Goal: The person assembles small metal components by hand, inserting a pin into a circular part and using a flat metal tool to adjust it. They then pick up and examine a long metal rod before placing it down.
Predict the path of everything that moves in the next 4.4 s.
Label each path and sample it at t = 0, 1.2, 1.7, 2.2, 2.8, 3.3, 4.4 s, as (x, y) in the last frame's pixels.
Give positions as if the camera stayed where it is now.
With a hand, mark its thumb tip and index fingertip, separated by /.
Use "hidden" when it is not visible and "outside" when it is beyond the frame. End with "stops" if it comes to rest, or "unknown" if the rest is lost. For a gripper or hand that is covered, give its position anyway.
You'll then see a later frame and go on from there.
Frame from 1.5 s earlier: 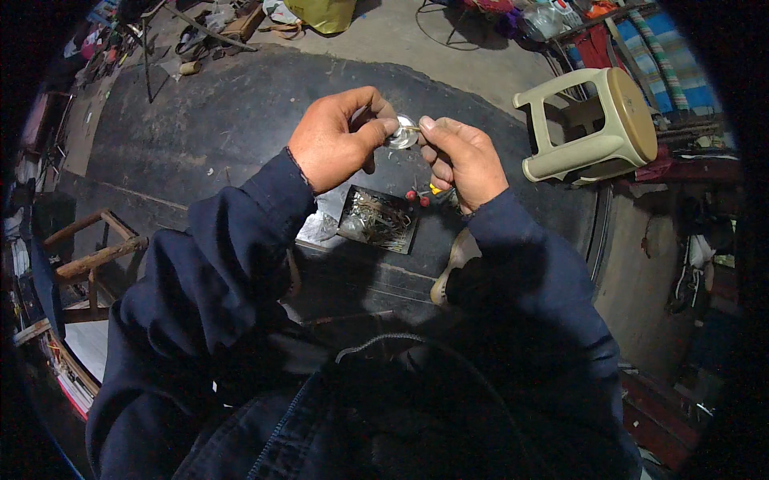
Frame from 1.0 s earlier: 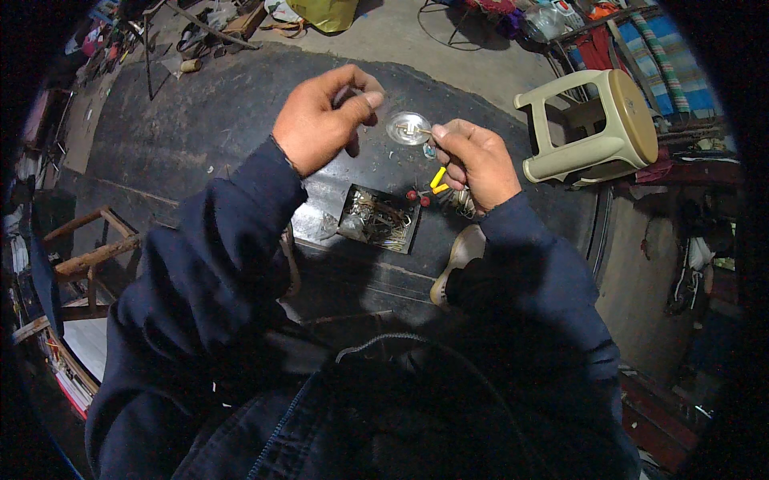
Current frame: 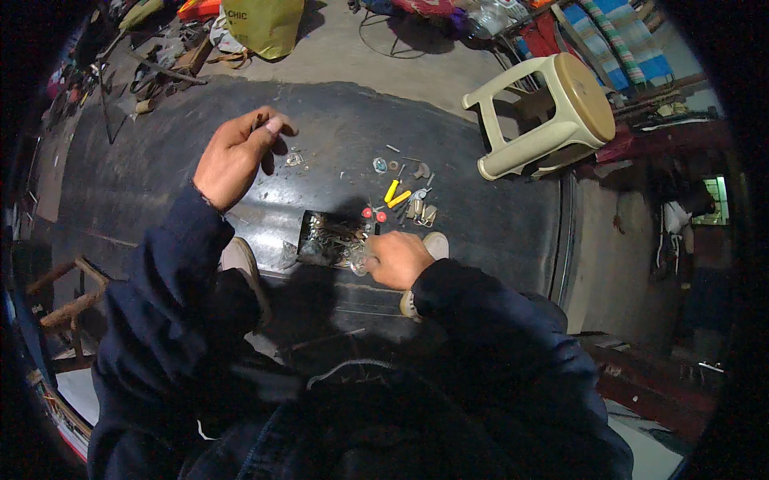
round silver metal disc with pin: (359, 259) (359, 242) (340, 193) (330, 165) (330, 163) (331, 174) (245, 119)
slim metal utility knife: hidden hidden hidden (386, 284) (359, 279) (359, 269) (362, 280)
left hand: (279, 120)/(287, 137) (360, 261)/(361, 242) (350, 201)/(338, 203) (338, 171)/(328, 179) (339, 168)/(329, 176) (340, 173)/(332, 182) (250, 104)/(249, 114)
right hand: (371, 261)/(379, 258) (373, 241)/(373, 264) (376, 248)/(364, 253) (373, 262)/(356, 260) (370, 279)/(353, 271) (371, 265)/(356, 262) (362, 273)/(353, 275)

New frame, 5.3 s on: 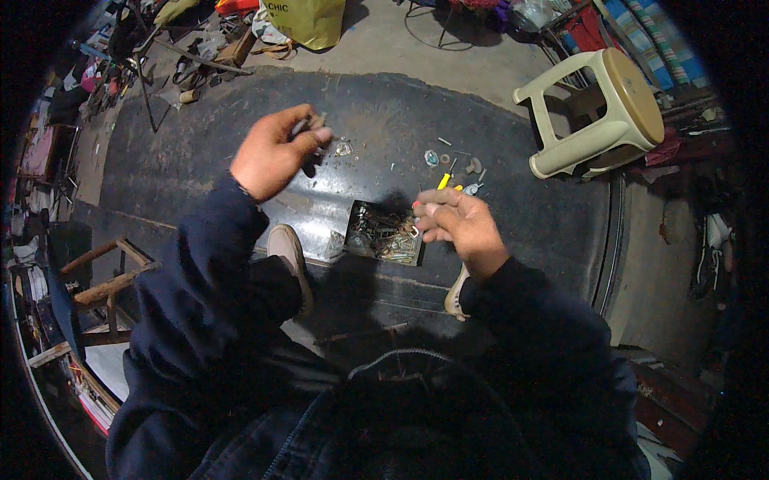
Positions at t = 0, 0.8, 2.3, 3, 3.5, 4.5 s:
round silver metal disc with pin: (315, 130) (415, 230) (422, 213) (396, 248) (409, 233) (424, 213)
slim metal utility knife: (419, 224) (399, 213) (356, 207) (366, 213) (356, 165) (333, 156)
left hand: (327, 133)/(321, 140) (412, 216)/(410, 207) (358, 170)/(381, 160) (366, 169)/(387, 160) (361, 167)/(375, 155) (337, 148)/(358, 146)
right hand: (432, 206)/(420, 200) (414, 196)/(400, 203) (410, 187)/(402, 186) (369, 245)/(370, 246) (386, 217)/(384, 217) (406, 187)/(397, 188)

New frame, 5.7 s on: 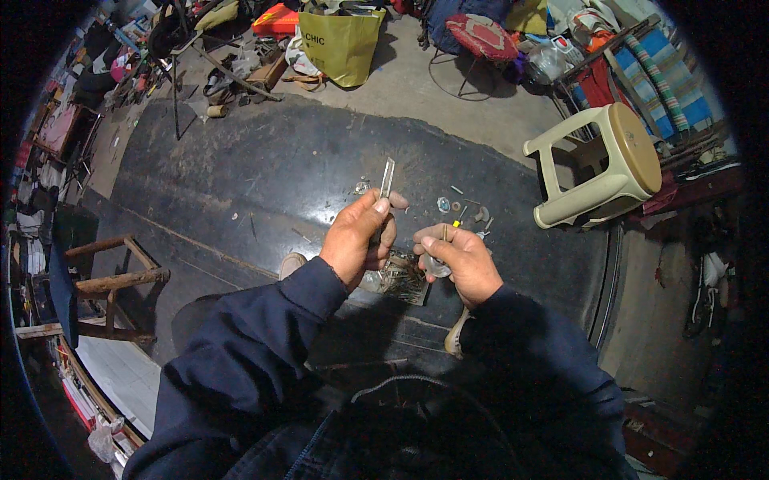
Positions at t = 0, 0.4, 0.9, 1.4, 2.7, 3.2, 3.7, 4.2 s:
left hand: (384, 199)/(404, 209) (384, 203)/(400, 203) (377, 195)/(396, 209) (376, 194)/(393, 213) (381, 197)/(398, 202) (374, 192)/(389, 205) (372, 190)/(389, 208) (373, 190)/(386, 215)

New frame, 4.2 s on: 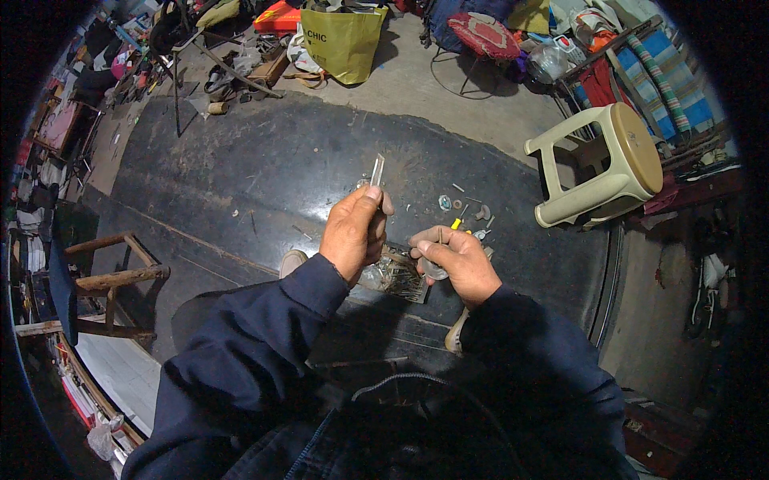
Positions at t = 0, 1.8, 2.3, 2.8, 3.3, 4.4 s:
round silver metal disc with pin: (435, 265) (435, 266) (433, 266) (450, 251) (464, 242) (466, 243)
slim metal utility knife: (371, 198) (369, 192) (371, 190) (402, 212) (422, 231) (418, 228)
left hand: (375, 187)/(388, 212) (371, 181)/(380, 214) (373, 181)/(380, 218) (404, 208)/(402, 243) (424, 232)/(418, 261) (419, 237)/(415, 235)
right hand: (421, 245)/(414, 246) (420, 245)/(413, 247) (422, 246)/(413, 247) (438, 222)/(429, 226) (453, 208)/(449, 217) (456, 209)/(445, 202)

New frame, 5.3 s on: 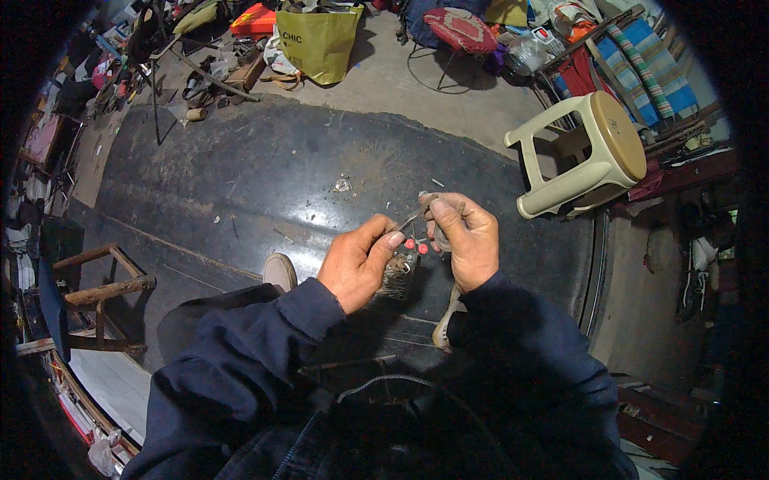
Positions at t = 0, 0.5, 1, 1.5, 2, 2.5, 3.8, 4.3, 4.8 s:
round silver metal disc with pin: (443, 236) (446, 235) (442, 238) (440, 239) (438, 243) (431, 247) stops
slim metal utility knife: (398, 229) (399, 229) (401, 230) (401, 230) (383, 237) (384, 222) (381, 223) stops
left hand: (398, 237)/(395, 240) (399, 237)/(395, 238) (398, 237)/(395, 248) (395, 229)/(408, 250) (368, 203)/(403, 247) (386, 216)/(398, 241) (386, 216)/(396, 231) (382, 217)/(395, 228) (384, 222)/(399, 230)
right hand: (436, 200)/(423, 203) (445, 196)/(426, 206) (425, 210)/(426, 214) (426, 209)/(423, 215) (427, 209)/(420, 214) (419, 214)/(412, 221) (414, 219)/(409, 222) stops

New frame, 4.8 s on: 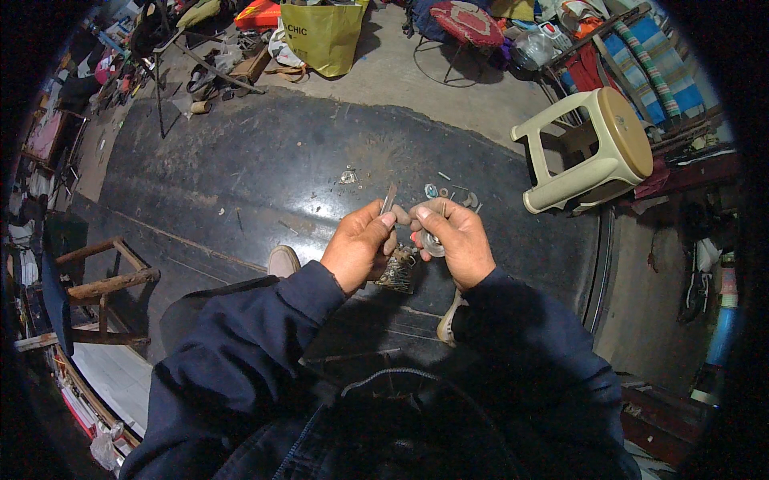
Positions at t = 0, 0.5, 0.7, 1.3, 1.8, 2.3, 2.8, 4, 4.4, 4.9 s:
round silver metal disc with pin: (434, 241) (429, 235) (425, 233) (418, 226) (405, 242) (399, 247) (383, 240) (390, 222) (388, 218) (391, 215)
slim metal utility knife: (384, 215) (377, 213) (376, 212) (371, 208) (370, 208) (366, 207) (351, 215) (364, 223) (368, 221) (359, 220)
left hand: (391, 215)/(406, 222) (384, 208)/(397, 216) (388, 209)/(398, 215) (386, 208)/(392, 209) (391, 209)/(394, 204) (388, 215)/(388, 216) (378, 220)/(372, 221) (385, 226)/(372, 226) (386, 224)/(370, 226) (384, 226)/(379, 207)
right hand: (421, 211)/(413, 216) (439, 203)/(410, 204) (435, 213)/(409, 202) (415, 216)/(405, 206) (402, 235)/(393, 223) (405, 248)/(391, 228) (391, 250)/(378, 233) (392, 215)/(384, 200) (388, 212)/(384, 191) (394, 209)/(392, 190)

